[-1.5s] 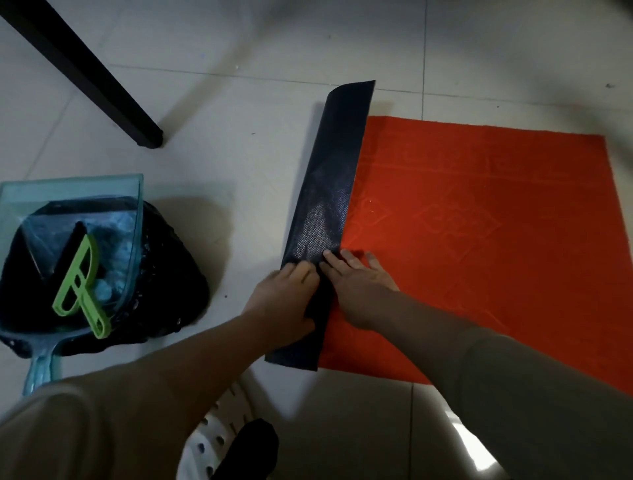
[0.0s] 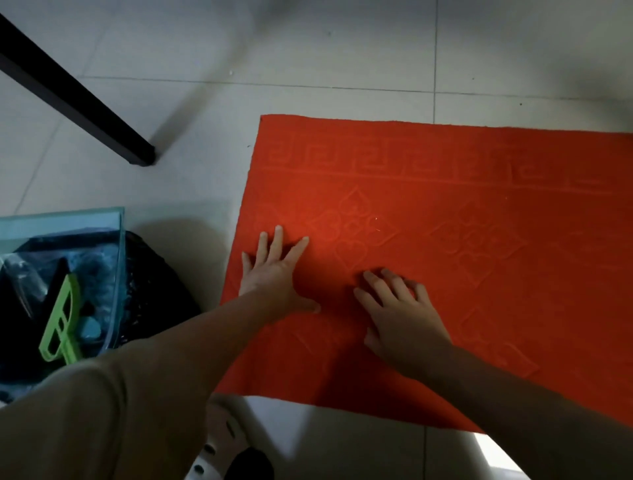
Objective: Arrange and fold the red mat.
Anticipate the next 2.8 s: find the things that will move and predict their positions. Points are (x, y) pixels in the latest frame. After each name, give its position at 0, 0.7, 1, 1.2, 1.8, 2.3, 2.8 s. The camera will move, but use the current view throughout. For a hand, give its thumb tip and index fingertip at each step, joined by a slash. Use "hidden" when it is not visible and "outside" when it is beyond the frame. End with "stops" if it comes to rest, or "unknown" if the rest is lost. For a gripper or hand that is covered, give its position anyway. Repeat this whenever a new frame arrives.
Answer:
red mat: (455, 267) (447, 270) (441, 264) (445, 264) (457, 267) (435, 273) (452, 282)
left hand: (320, 308)/(304, 233) (331, 243)/(302, 171) (324, 260)/(305, 182) (324, 257)/(304, 182) (290, 378)/(276, 316) (330, 384)/(285, 304) (355, 395)/(324, 305)
right hand: (368, 340)/(362, 296) (357, 280)/(366, 225) (361, 267)/(382, 206) (361, 261)/(381, 204) (384, 375)/(366, 335) (527, 407)/(555, 351) (545, 416)/(594, 366)

